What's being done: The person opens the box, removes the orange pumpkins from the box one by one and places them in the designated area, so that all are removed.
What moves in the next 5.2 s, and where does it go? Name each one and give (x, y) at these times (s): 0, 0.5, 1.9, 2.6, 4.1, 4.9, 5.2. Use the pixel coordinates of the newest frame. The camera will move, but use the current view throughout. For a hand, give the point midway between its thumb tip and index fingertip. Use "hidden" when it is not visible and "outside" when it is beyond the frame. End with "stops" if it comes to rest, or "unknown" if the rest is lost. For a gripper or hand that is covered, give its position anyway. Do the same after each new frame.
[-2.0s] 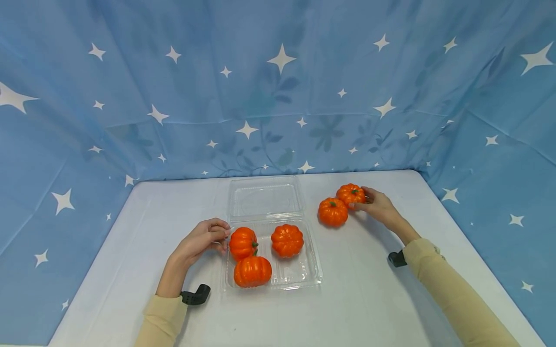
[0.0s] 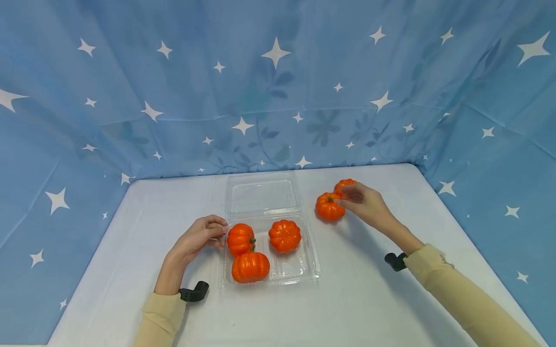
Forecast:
small orange pumpkin: (285, 236) (285, 236) (283, 236) (282, 243) (280, 258) (281, 260) (282, 252)
right hand: (347, 196) (322, 202) (291, 231) (289, 242) (285, 252) (286, 258) (287, 250)

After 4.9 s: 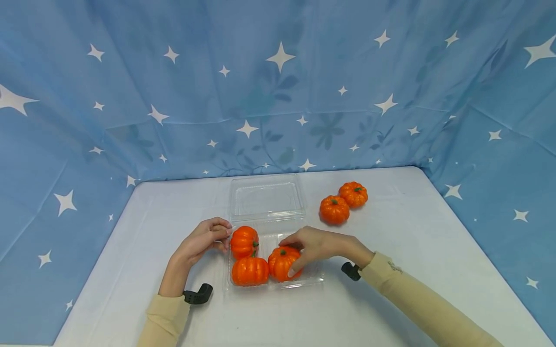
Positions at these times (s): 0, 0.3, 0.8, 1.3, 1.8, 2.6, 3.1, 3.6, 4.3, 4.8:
small orange pumpkin: (285, 263) (286, 255) (293, 239) (308, 225) (333, 214) (361, 213) (367, 214) (364, 216) stops
right hand: (290, 261) (291, 253) (300, 238) (315, 226) (341, 217) (370, 215) (375, 214) (372, 216) (371, 215) (370, 209)

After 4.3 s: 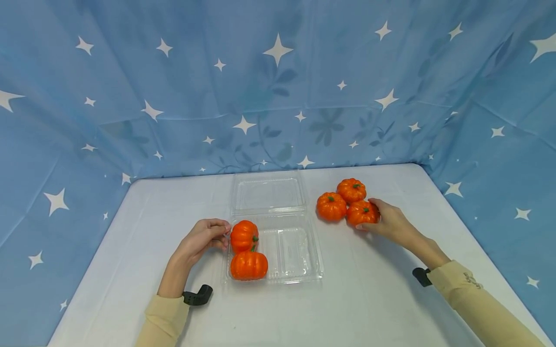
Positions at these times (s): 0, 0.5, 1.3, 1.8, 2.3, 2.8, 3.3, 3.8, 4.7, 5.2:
small orange pumpkin: (249, 266) (249, 266) (249, 266) (249, 266) (249, 266) (249, 266) (248, 266) (249, 266) (255, 262) (266, 258)
right hand: (371, 213) (369, 208) (337, 219) (310, 233) (285, 244) (270, 251) (259, 259) (255, 267) (263, 260) (274, 257)

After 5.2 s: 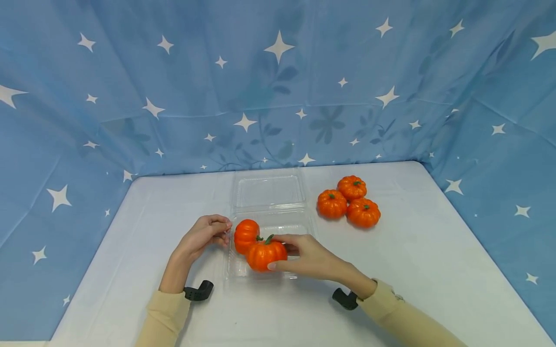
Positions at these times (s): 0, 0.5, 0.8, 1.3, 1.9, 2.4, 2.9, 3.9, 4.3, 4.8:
small orange pumpkin: (267, 254) (283, 246) (294, 239) (324, 230) (342, 231) (343, 235) (341, 232) stops
right hand: (275, 254) (292, 246) (304, 240) (334, 233) (351, 233) (353, 236) (353, 235) (351, 230) (336, 225) (309, 225)

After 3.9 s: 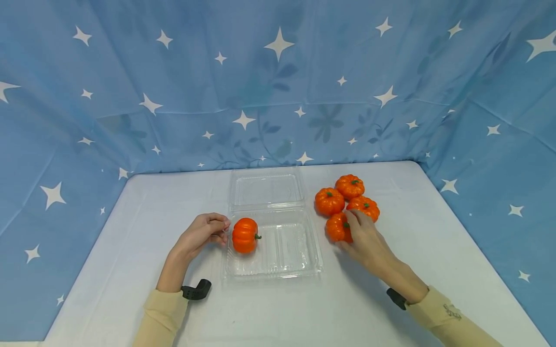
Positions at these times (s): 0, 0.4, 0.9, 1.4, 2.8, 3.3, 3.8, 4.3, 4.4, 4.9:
small orange pumpkin: (245, 235) (245, 235) (245, 235) (245, 235) (243, 234) (242, 234) (242, 233) (245, 229) (247, 228) (259, 228)
right hand: (349, 229) (335, 223) (308, 224) (285, 223) (252, 238) (250, 238) (248, 233) (249, 227) (251, 227) (260, 227)

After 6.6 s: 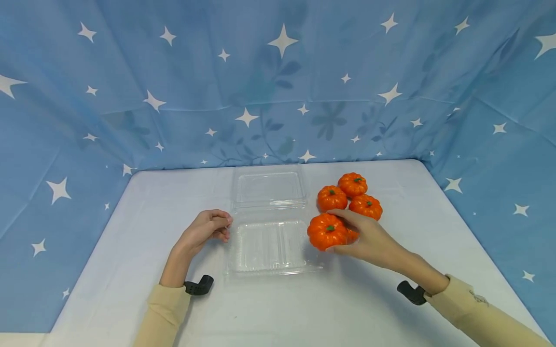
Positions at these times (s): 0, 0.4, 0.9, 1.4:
small orange pumpkin: (328, 232) (346, 248) (372, 251) (380, 240)
right hand: (334, 232) (354, 249) (380, 251) (389, 240)

